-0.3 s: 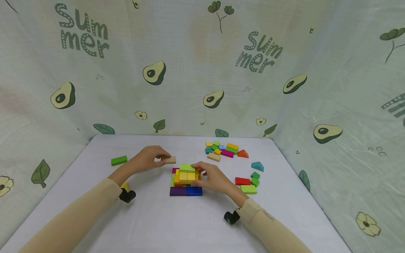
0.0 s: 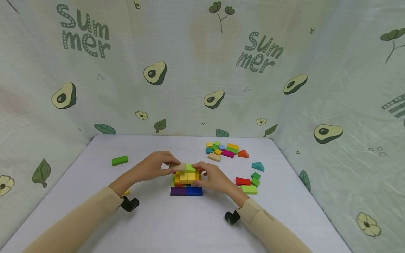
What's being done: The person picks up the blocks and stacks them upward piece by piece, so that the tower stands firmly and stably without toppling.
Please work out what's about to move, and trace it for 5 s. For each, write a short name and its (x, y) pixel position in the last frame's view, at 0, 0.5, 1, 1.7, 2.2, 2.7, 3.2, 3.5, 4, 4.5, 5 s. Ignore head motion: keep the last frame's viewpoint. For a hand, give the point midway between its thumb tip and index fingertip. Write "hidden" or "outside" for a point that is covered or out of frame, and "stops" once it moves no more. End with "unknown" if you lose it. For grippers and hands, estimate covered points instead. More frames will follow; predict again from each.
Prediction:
plain wooden rectangular block: (179, 167) (186, 171) (187, 174) stops
green rectangular block: (120, 160) (120, 160) (120, 160) (120, 160) (120, 160) (120, 160) (120, 160) (125, 161) (162, 160) (184, 165) (187, 167)
left hand: (177, 170) (184, 176) (186, 177) (186, 174) (182, 172) (133, 157) (117, 163) (123, 162) (161, 162) (183, 168) (187, 170)

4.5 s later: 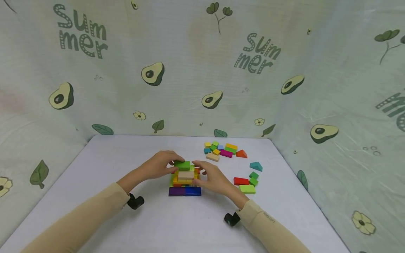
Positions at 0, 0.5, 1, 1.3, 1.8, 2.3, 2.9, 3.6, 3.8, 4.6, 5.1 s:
yellow rectangular block: (121, 186) (121, 186) (121, 186) (121, 186) (121, 186) (121, 186) (123, 188) (134, 183) (145, 175) (183, 171) (185, 172)
left hand: (182, 168) (185, 170) (186, 170) (186, 170) (186, 169) (167, 168) (124, 193) (130, 185) (140, 178) (180, 175) (183, 175)

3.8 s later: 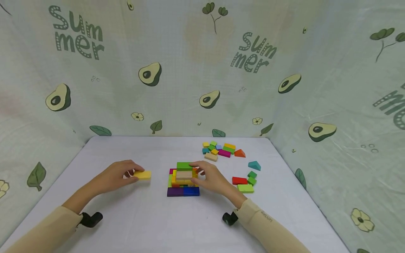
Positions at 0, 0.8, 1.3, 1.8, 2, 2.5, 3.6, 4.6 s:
yellow rectangular block: (142, 175) (181, 171) (183, 172) stops
plain wooden rectangular block: (211, 157) (211, 157) (211, 157) (211, 157) (211, 157) (211, 157) (210, 157) (188, 163)
left hand: (139, 179) (178, 175) (181, 175) (182, 172) (182, 169) stops
right hand: (190, 174) (190, 174) (190, 174) (190, 174) (189, 174) (189, 174) (212, 158) (192, 164)

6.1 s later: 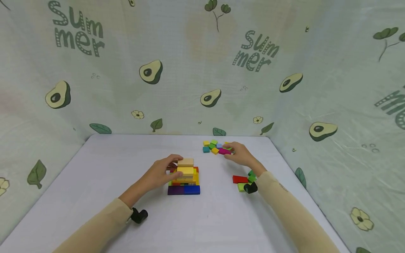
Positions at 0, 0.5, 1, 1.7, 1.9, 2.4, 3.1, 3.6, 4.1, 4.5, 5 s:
magenta rectangular block: (224, 151) (225, 153) (221, 159) (202, 161) (194, 164) (188, 169) stops
right hand: (225, 153) (227, 157) (225, 161) (207, 163) (199, 167) (193, 171) (189, 172) (199, 168) (234, 167) (242, 179) (236, 178)

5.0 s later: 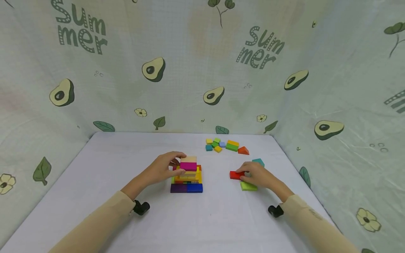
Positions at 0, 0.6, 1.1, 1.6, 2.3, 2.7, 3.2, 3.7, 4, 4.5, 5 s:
red rectangular block: (237, 175) (200, 158) (188, 159) stops
lime green rectangular block: (248, 186) (248, 186) (248, 186) (248, 186) (248, 186) (249, 186) (233, 177) (196, 162) (187, 164) stops
right hand: (239, 177) (203, 161) (192, 160) (192, 160) (243, 182) (252, 190) (235, 181) (199, 167) (191, 168) stops

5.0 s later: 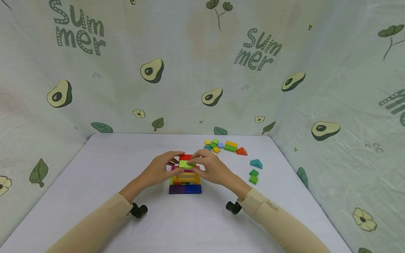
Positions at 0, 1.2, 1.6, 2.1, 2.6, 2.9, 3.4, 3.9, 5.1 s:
small yellow square block: (216, 150) (216, 150) (216, 150) (216, 150) (215, 150) (215, 152) (203, 150) (187, 156) (184, 156)
right hand: (189, 170) (189, 170) (195, 162) (215, 150) (216, 152) (217, 154) (204, 152) (189, 158) (191, 155)

